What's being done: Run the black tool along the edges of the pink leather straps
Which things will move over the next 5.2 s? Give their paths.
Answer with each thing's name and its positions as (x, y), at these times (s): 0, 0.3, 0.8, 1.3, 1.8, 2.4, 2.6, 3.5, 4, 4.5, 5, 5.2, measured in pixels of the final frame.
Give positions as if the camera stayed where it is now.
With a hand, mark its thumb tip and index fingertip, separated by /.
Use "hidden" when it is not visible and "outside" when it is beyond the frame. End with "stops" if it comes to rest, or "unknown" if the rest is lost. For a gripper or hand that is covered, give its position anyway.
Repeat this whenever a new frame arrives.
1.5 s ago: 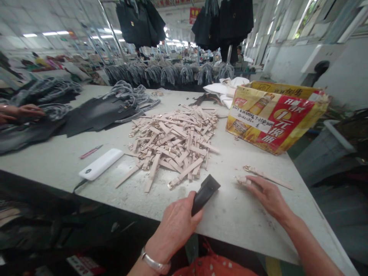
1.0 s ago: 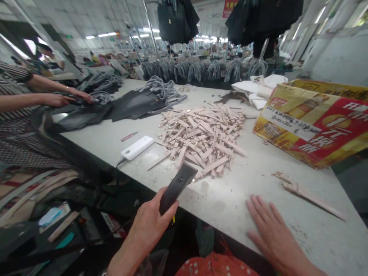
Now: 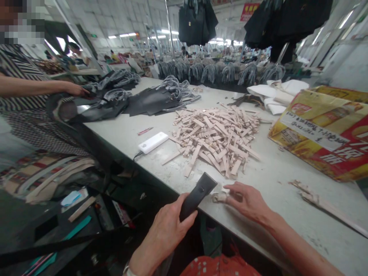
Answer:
black electric trimmer: (196, 196) (206, 204) (210, 205) (214, 204) (214, 206) (213, 206) (218, 207) (226, 201) (223, 192) (229, 197) (225, 201) (225, 195)
pink leather strap with buckle: (235, 201) (243, 206) (246, 207) (246, 208) (246, 210) (248, 211) (250, 211) (253, 208) (250, 206) stops
left hand: (195, 212)/(195, 200) (204, 220)/(204, 209) (208, 220)/(208, 210) (212, 218)/(207, 211) (211, 220)/(206, 214) (209, 220)/(205, 211) (213, 223)/(209, 214) (218, 213)/(215, 207) (218, 205)/(212, 202) (224, 208)/(219, 205) (218, 212)/(214, 206) (219, 208)/(215, 204)
right hand: (228, 198)/(224, 190) (231, 202)/(227, 199) (232, 202)/(231, 202) (237, 205)/(232, 207) (237, 205)/(232, 205) (238, 207)/(232, 205) (241, 209)/(233, 199) (243, 206)/(239, 184) (244, 206)/(241, 181) (243, 204)/(240, 184) (243, 203)/(238, 192) (243, 201)/(239, 193)

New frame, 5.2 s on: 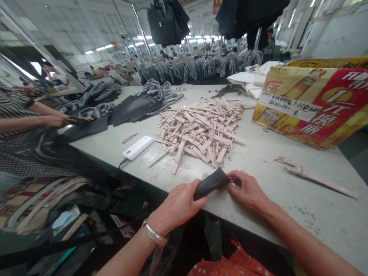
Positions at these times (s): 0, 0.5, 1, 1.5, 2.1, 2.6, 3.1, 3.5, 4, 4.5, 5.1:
black electric trimmer: (210, 184) (195, 190) (193, 203) (200, 194) (199, 195) (196, 193) (213, 189) (211, 182) (212, 188) (197, 196) (196, 189)
pink leather strap with buckle: (239, 188) (231, 193) (230, 195) (233, 195) (233, 195) (232, 194) (236, 191) (231, 192) (235, 192) (235, 193) (250, 186)
left hand: (204, 197)/(201, 195) (188, 204)/(187, 200) (185, 218)/(186, 212) (192, 207)/(190, 205) (191, 208)/(191, 206) (189, 206)/(188, 206) (206, 200)/(202, 197) (205, 192)/(202, 190) (207, 199)/(203, 196) (189, 208)/(186, 206) (193, 198)/(191, 198)
right hand: (232, 187)/(227, 180) (228, 191)/(223, 190) (227, 196)/(221, 195) (228, 196)/(224, 197) (226, 192)/(227, 194) (233, 192)/(227, 188) (234, 188)/(223, 173) (235, 186)/(223, 171) (235, 186)/(224, 172) (232, 186)/(225, 187) (247, 189)/(241, 186)

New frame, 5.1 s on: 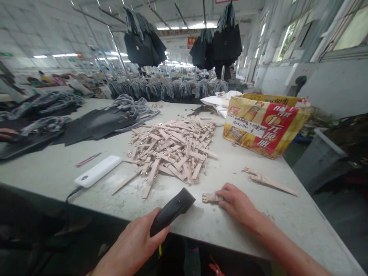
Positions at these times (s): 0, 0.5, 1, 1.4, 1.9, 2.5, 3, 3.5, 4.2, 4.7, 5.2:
black electric trimmer: (172, 212) (157, 214) (160, 219) (173, 218) (174, 230) (159, 226) (181, 226) (182, 219) (190, 213) (184, 217) (184, 215)
pink leather strap with buckle: (223, 200) (239, 198) (255, 196) (268, 194) stops
pink leather strap with buckle: hidden hidden (217, 166) (221, 214) (220, 220) (210, 210) (223, 214) stops
left hand: (168, 224)/(166, 225) (152, 231)/(150, 230) (154, 238)/(154, 234) (169, 237)/(167, 233) (168, 253)/(168, 246) (153, 248)/(153, 247) (172, 245)/(172, 241) (173, 236)/(170, 235) (182, 228)/(179, 227) (176, 233)/(173, 234) (175, 231)/(172, 231)
right hand: (222, 203)/(217, 202) (230, 173)/(229, 167) (224, 170)/(224, 166) (244, 213)/(230, 205) (212, 224)/(208, 222) (200, 213)/(192, 207) (211, 217)/(207, 212) (216, 215)/(206, 214) (217, 216)/(211, 217) (218, 217)/(211, 213) (211, 213)/(208, 213)

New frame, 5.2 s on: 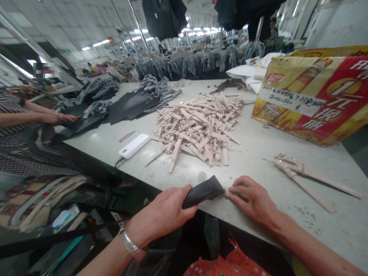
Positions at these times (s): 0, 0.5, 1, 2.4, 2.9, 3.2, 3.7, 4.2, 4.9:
black electric trimmer: (202, 193) (202, 193) (201, 192) (219, 189) (217, 191) (214, 184) (219, 184) (202, 186) (202, 184)
pink leather strap with buckle: (245, 197) (246, 197) (243, 195) (254, 196) (253, 195) (249, 194) (252, 194) (246, 194) (243, 194)
left hand: (193, 206)/(191, 205) (194, 204)/(192, 204) (193, 205)/(191, 205) (208, 201)/(205, 198) (208, 203)/(204, 197) (206, 195)/(202, 191) (209, 195)/(206, 192) (196, 197)/(194, 197) (195, 196)/(194, 195)
right hand: (231, 196)/(227, 195) (230, 190)/(230, 196) (237, 183)/(232, 177) (240, 197)/(236, 186) (240, 196)/(235, 185) (241, 195)/(236, 185) (240, 194)/(236, 186) (238, 194)/(235, 190) (229, 191)/(228, 192)

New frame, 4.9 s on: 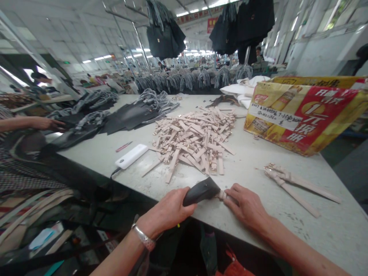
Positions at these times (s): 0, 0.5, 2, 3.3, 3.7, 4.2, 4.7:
black electric trimmer: (201, 192) (183, 194) (196, 207) (198, 204) (198, 202) (203, 203) (203, 202)
pink leather strap with buckle: (239, 201) hidden (295, 164) stops
pink leather strap with buckle: (221, 164) (221, 164) (242, 204) (237, 207) (236, 204) (242, 204) (242, 207)
left hand: (195, 205)/(193, 204) (178, 207)/(176, 207) (190, 223)/(188, 214) (189, 216)/(187, 215) (191, 215)/(189, 211) (196, 214)/(193, 214) (195, 215)/(193, 214)
right hand: (226, 200)/(226, 201) (269, 167)/(272, 161) (243, 209)/(235, 198) (224, 204)/(221, 202) (225, 203)/(230, 203) (227, 205)/(224, 208) (230, 207)/(230, 205)

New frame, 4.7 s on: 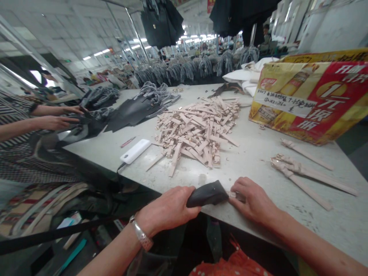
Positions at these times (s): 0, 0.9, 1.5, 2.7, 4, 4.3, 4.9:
black electric trimmer: (206, 195) (212, 189) (221, 188) (222, 187) (197, 194) (197, 205) (195, 197)
pink leather strap with buckle: (246, 199) (248, 198) (250, 199) (250, 199) (236, 195) (241, 200) (235, 198)
left hand: (198, 208)/(196, 206) (205, 202)/(202, 201) (214, 198)/(210, 196) (214, 199)/(211, 197) (191, 210)/(189, 209) (190, 223)/(188, 216) (191, 211)/(189, 209)
right hand: (234, 199)/(234, 197) (243, 200)/(235, 187) (243, 199)/(237, 176) (242, 199)/(237, 178) (237, 194)/(233, 196) (237, 202)/(230, 201) (231, 200)/(226, 198)

